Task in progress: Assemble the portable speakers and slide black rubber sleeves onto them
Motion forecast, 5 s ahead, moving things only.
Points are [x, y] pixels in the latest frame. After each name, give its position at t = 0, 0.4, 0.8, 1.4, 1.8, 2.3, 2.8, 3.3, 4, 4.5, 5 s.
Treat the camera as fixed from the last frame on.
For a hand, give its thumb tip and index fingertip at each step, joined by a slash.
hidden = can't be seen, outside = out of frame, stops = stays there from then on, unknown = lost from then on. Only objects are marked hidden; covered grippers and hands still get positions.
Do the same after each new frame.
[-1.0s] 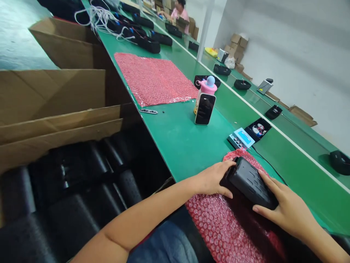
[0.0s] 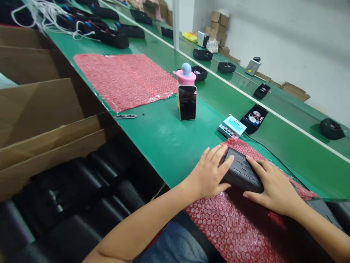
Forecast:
black speaker body with two drivers: [243, 183] [264, 181] [265, 176] [262, 175] [262, 174] [262, 175] [263, 175] [262, 175] [243, 134] [289, 148] [272, 169]
black textured speaker cover: [244, 171] [262, 169] [264, 167] [263, 167] [261, 166] [262, 166] [262, 168] [262, 167] [240, 128] [287, 144] [272, 169]
left hand: [231, 185]/[236, 161] [240, 174]/[255, 152] [242, 173]/[254, 150] [240, 173]/[253, 151] [239, 175]/[254, 150] [240, 175]/[254, 150] [240, 176]/[253, 151] [240, 175]/[253, 150] [234, 150]/[223, 126] [270, 167]/[264, 143] [289, 167]/[264, 134]
right hand: [245, 191]/[247, 157] [260, 176]/[250, 146] [268, 174]/[253, 146] [258, 173]/[252, 151] [263, 176]/[252, 148] [266, 176]/[251, 148] [268, 176]/[251, 148] [268, 175]/[251, 147] [300, 136]/[291, 125] [284, 165]/[294, 136] [274, 183]/[275, 136]

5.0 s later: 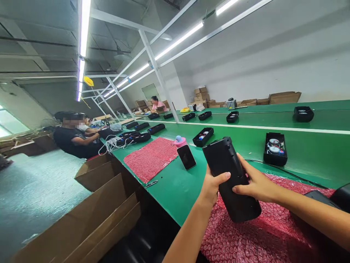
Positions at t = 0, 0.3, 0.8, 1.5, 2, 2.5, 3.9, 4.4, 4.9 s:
black speaker body with two drivers: [232, 179] [231, 181] [230, 189] [222, 193] [222, 191] [221, 193] [178, 181] [180, 179] hidden
black textured speaker cover: [232, 179] [231, 181] [230, 189] [222, 193] [222, 191] [221, 193] [177, 176] stops
open black speaker body with drivers: [275, 148] [275, 148] [275, 148] [275, 148] [275, 148] [275, 148] hidden [243, 170] [203, 196]
left hand: [231, 174]/[221, 158] [227, 177]/[220, 162] [225, 179]/[215, 164] [221, 200]/[211, 177] [221, 195]/[211, 174] [219, 198]/[209, 178] [186, 180]/[185, 159] [189, 180]/[187, 159] [187, 179]/[188, 173]
right hand: [234, 188]/[232, 155] [234, 193]/[232, 156] [236, 197]/[230, 162] [229, 210]/[227, 168] [229, 207]/[226, 167] [229, 211]/[226, 169] unknown

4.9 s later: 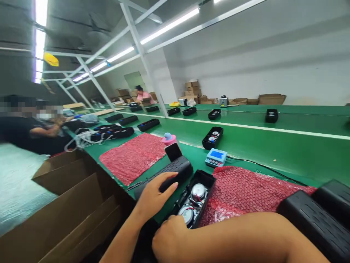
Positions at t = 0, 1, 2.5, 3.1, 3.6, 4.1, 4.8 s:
closed black portable speaker: [314, 223] hidden hidden [280, 237] [273, 216] [272, 213] [248, 226]
closed black portable speaker: [335, 201] [335, 201] [335, 201] [335, 201] [335, 201] [335, 201] outside
open black speaker body with drivers: [192, 201] [197, 185] stops
smartphone with black screen: [173, 152] [173, 152] [194, 157] stops
left hand: [175, 183]/[177, 176] [253, 260]/[261, 261] [207, 143]/[206, 140] [253, 242]/[270, 205] [258, 238]/[264, 201] [259, 236]/[264, 201] outside/[243, 233]

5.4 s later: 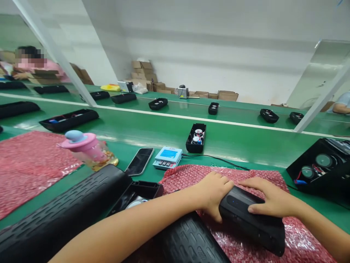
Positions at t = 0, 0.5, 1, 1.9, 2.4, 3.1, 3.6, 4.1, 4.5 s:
closed black portable speaker: [250, 218] [245, 214] [235, 207] [234, 206] [234, 206] [236, 205] [236, 204] [238, 204] [239, 209]
right hand: [252, 216]/[237, 189] [248, 233]/[242, 213] [236, 220]/[240, 214] unknown

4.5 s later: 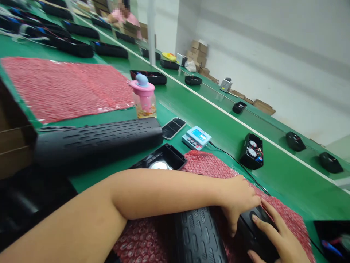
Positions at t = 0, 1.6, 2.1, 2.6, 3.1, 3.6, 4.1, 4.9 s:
closed black portable speaker: [258, 234] [260, 236] [319, 169] [298, 174] [296, 172] [302, 179] [315, 185] [315, 185]
open black speaker body with drivers: [253, 150] [253, 150] [253, 150] [253, 150] [253, 150] [253, 150] [269, 160] [267, 154]
left hand: [235, 239]/[254, 204] [241, 244]/[266, 215] [220, 220]/[226, 208] unknown
right hand: [255, 245]/[253, 220] [278, 244]/[266, 220] [310, 173]/[336, 165] [285, 166]/[288, 168] [275, 164]/[279, 165] [304, 177]/[309, 175] [270, 170]/[268, 166] [257, 149]/[263, 155]

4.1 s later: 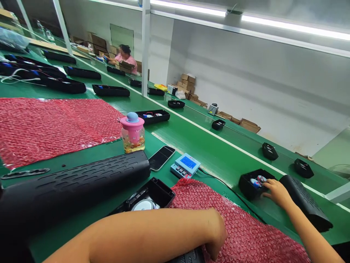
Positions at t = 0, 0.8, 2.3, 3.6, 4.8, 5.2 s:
open black speaker body with drivers: [257, 184] [251, 178] outside outside outside outside
left hand: [211, 259]/[216, 243] [211, 261]/[212, 251] outside outside outside outside
right hand: [264, 191]/[262, 187] [248, 171]/[255, 176] outside outside outside outside

